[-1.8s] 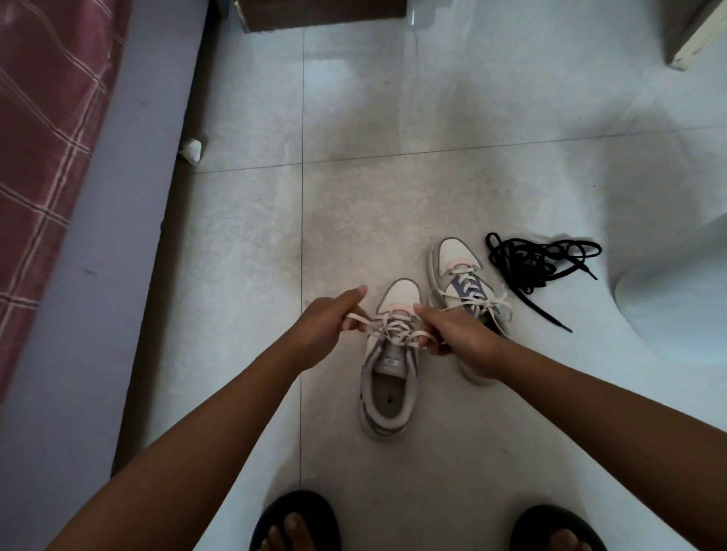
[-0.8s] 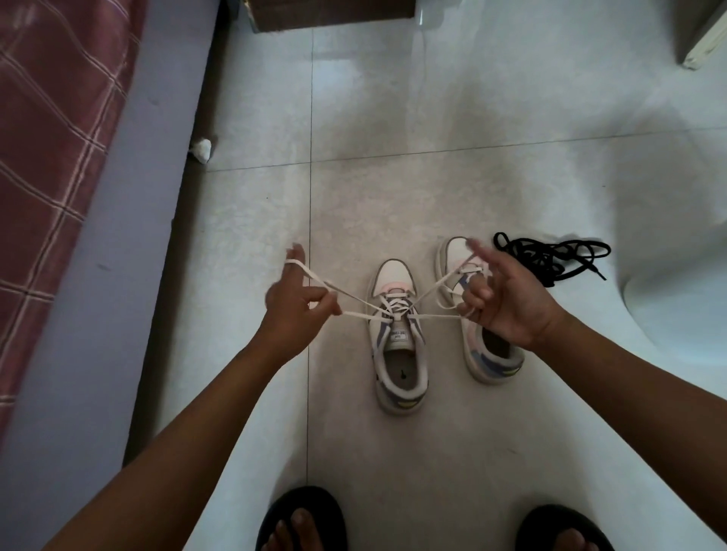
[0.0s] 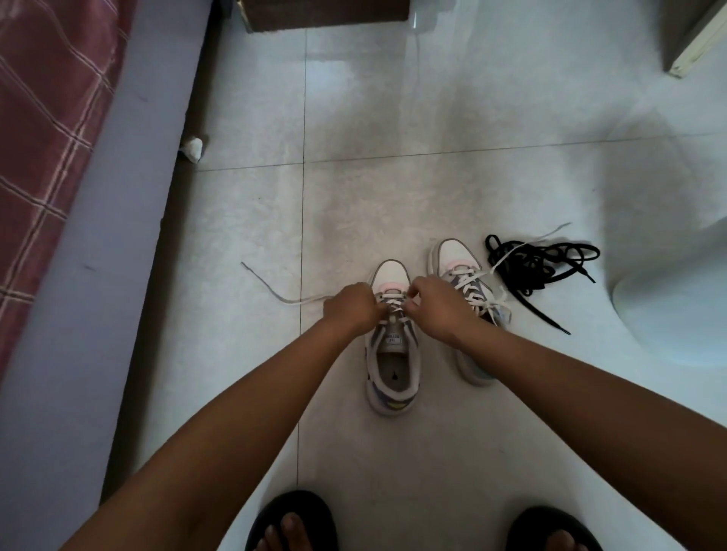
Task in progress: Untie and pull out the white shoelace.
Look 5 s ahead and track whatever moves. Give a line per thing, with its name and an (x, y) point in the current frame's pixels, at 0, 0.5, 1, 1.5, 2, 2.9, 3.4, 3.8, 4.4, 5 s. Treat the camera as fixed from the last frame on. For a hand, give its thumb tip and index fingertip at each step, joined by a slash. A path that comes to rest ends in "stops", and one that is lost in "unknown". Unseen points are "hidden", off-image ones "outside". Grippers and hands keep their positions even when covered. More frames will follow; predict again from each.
white and purple sneaker: (392, 336) (392, 336) (393, 337) (388, 331) (390, 324) (381, 320) (381, 319) (381, 320) (388, 315) (395, 297)
white shoelace: (393, 302) (393, 301) (391, 306) (383, 300) (383, 294) (369, 289) (368, 293) (370, 292) (381, 284) (396, 267)
left hand: (388, 303)/(371, 308) (380, 298)/(377, 286) (390, 308)/(381, 321) (371, 301)/(366, 317) (331, 300)/(317, 298) (331, 270)/(339, 276) (337, 279)/(344, 291) (321, 273)/(328, 296) (295, 246)/(307, 282) (265, 277)/(279, 287)
right hand: (403, 302)/(411, 299) (410, 302)/(409, 293) (391, 311)/(410, 323) (395, 299)/(412, 312) (424, 283)/(435, 276) (438, 267)/(440, 278) (382, 286)/(400, 303) (414, 285)/(418, 290) (455, 239)/(459, 243) (506, 182)/(509, 207)

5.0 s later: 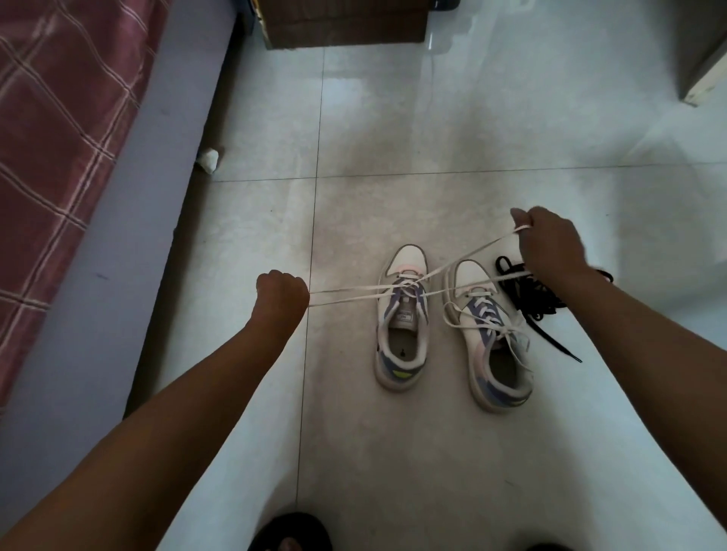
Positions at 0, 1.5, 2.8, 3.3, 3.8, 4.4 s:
white and purple sneaker: (403, 317) (403, 315) (384, 379) stops
white shoelace: (406, 286) (346, 330) (387, 350) stops
left hand: (273, 292)/(287, 302) (462, 210)/(493, 194) (378, 341)/(364, 352) (383, 339)/(378, 337) (379, 339)/(379, 343) (385, 341)/(376, 347)
right hand: (520, 207)/(522, 232) (342, 401)/(318, 382) (409, 347)/(416, 344) (395, 343)/(398, 343) (396, 341)/(393, 336) (392, 345)/(396, 344)

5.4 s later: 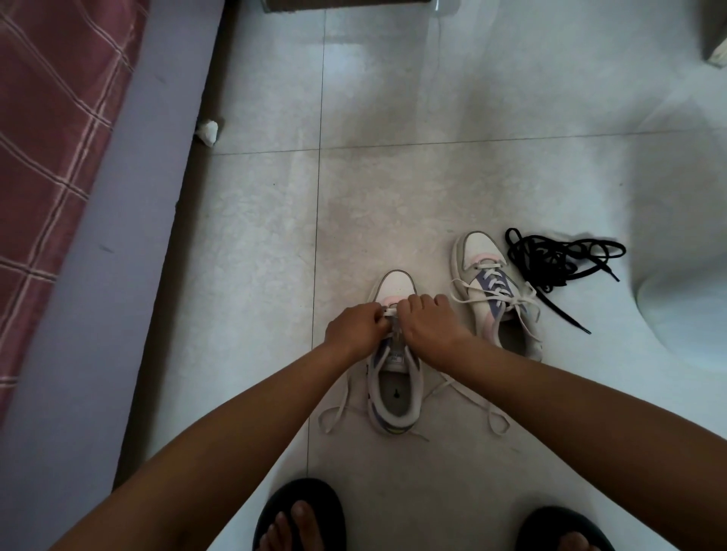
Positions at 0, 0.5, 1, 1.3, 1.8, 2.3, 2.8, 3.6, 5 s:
white and purple sneaker: (395, 351) (396, 353) (395, 353) (396, 353) (397, 353) (401, 346) (403, 343) (398, 339) (409, 319)
white shoelace: (392, 315) (397, 320) (396, 317) (398, 319) (398, 318) (402, 312) (403, 310) (394, 303) (410, 285)
left hand: (384, 316)/(381, 328) (387, 311)/(378, 323) (388, 316)/(379, 323) (403, 339)/(378, 324) (388, 314)/(379, 324) (393, 307)/(385, 317) (381, 302)/(372, 317) (383, 299)/(374, 309) (339, 240)/(355, 267)
right hand: (409, 325)/(411, 315) (408, 315)/(410, 316) (411, 320)/(409, 307) (410, 314)/(411, 324) (404, 322)/(413, 327) (409, 309)/(422, 315) (424, 297)/(438, 313) (399, 302)/(406, 304) (490, 229)/(484, 256)

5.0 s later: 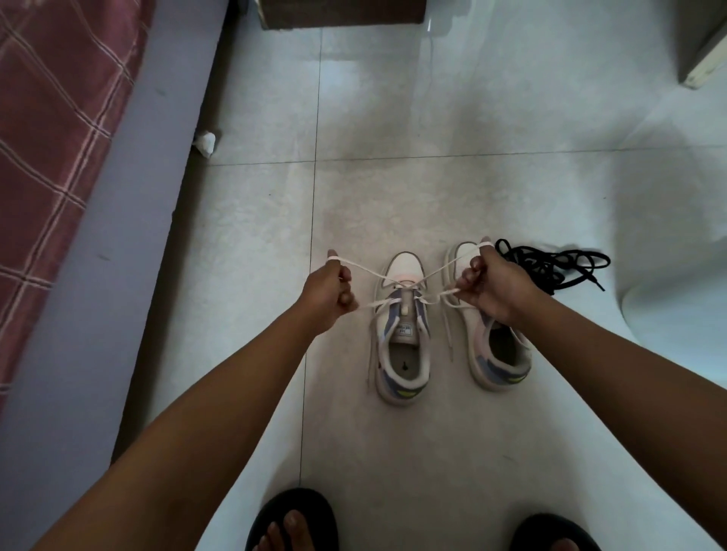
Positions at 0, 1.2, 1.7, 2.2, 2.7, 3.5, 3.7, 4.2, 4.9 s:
white and purple sneaker: (402, 327) (407, 322) (399, 312) (391, 308) (400, 319) (398, 307) (397, 325) (393, 330) (381, 347)
white shoelace: (403, 293) (406, 282) (385, 277) (362, 266) (371, 285) (444, 354) (379, 324) (420, 341) (420, 360)
left hand: (334, 250)/(349, 276) (323, 230)/(321, 239) (265, 260)/(285, 255) (278, 195)/(299, 227) (253, 297)/(249, 298) (456, 330)/(466, 327) (383, 318)/(377, 309) (388, 351)/(371, 330) (365, 349)/(353, 338)
right hand: (480, 239)/(474, 265) (566, 201)/(554, 238) (537, 218)/(554, 248) (403, 308)/(423, 296) (419, 322)/(427, 317) (359, 411)/(334, 375) (411, 344)/(406, 333) (453, 329)/(454, 329) (437, 315)/(435, 313)

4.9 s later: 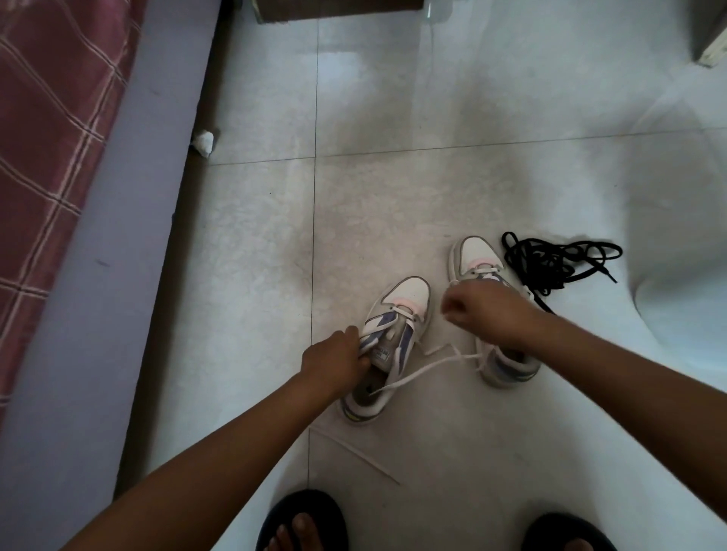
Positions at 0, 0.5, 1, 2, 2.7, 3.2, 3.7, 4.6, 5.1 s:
white and purple sneaker: (386, 347) (384, 346) (366, 350) (312, 342) (316, 334) (315, 336) (327, 327) (329, 319) (370, 311)
white shoelace: (426, 359) (410, 333) (420, 311) (447, 248) (451, 292) (406, 293) (457, 258) (541, 241) (472, 221)
left hand: (369, 349)/(357, 338) (370, 345)/(357, 330) (326, 362)/(324, 338) (351, 316)/(335, 272) (325, 355)/(308, 313) (323, 353)/(306, 313) (334, 346)/(315, 312) (342, 332)/(314, 303) (486, 243)/(456, 167)
right hand: (442, 313)/(440, 311) (408, 305)/(399, 292) (477, 253)/(471, 229) (599, 150)/(599, 142) (393, 345)/(371, 273) (426, 279)/(425, 288) (487, 232)/(493, 243) (556, 204)/(551, 222) (467, 211)/(472, 214)

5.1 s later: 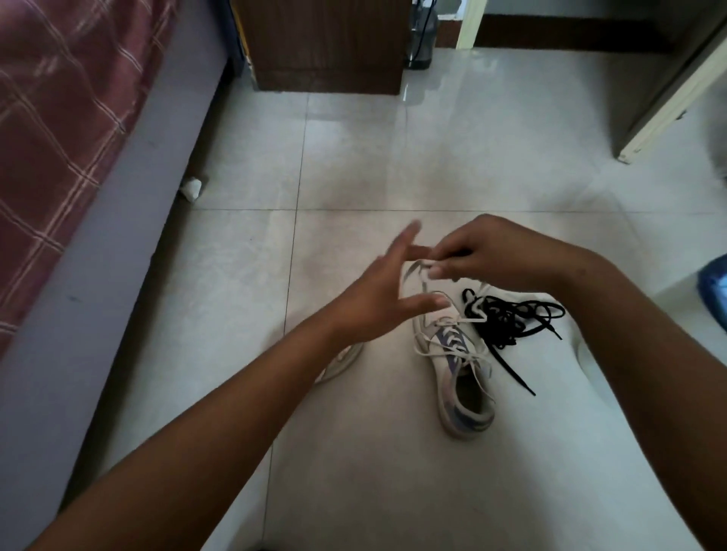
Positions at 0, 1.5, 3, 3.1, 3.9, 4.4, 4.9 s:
white and purple sneaker: (337, 358) hidden (318, 342) (318, 325) (339, 283) stops
white shoelace: (429, 282) (625, 324) hidden hidden hidden hidden hidden
white and purple sneaker: (457, 365) (457, 365) (454, 362) (452, 364) (417, 386) stops
white shoelace: (454, 347) (454, 347) (454, 347) (454, 347) (428, 382) (429, 367) (430, 358)
left hand: (441, 300)/(418, 234) (672, 281)/(660, 296) (294, 414)/(304, 371) (315, 373)/(313, 346) (426, 395)/(423, 379) (422, 381)/(419, 380) (414, 368)/(412, 371)
right hand: (425, 273)/(429, 276) (685, 282)/(605, 288) (480, 387)/(476, 366) (474, 392)/(470, 376) (446, 392)/(447, 406) (461, 329)/(457, 337) (475, 278)/(474, 278)

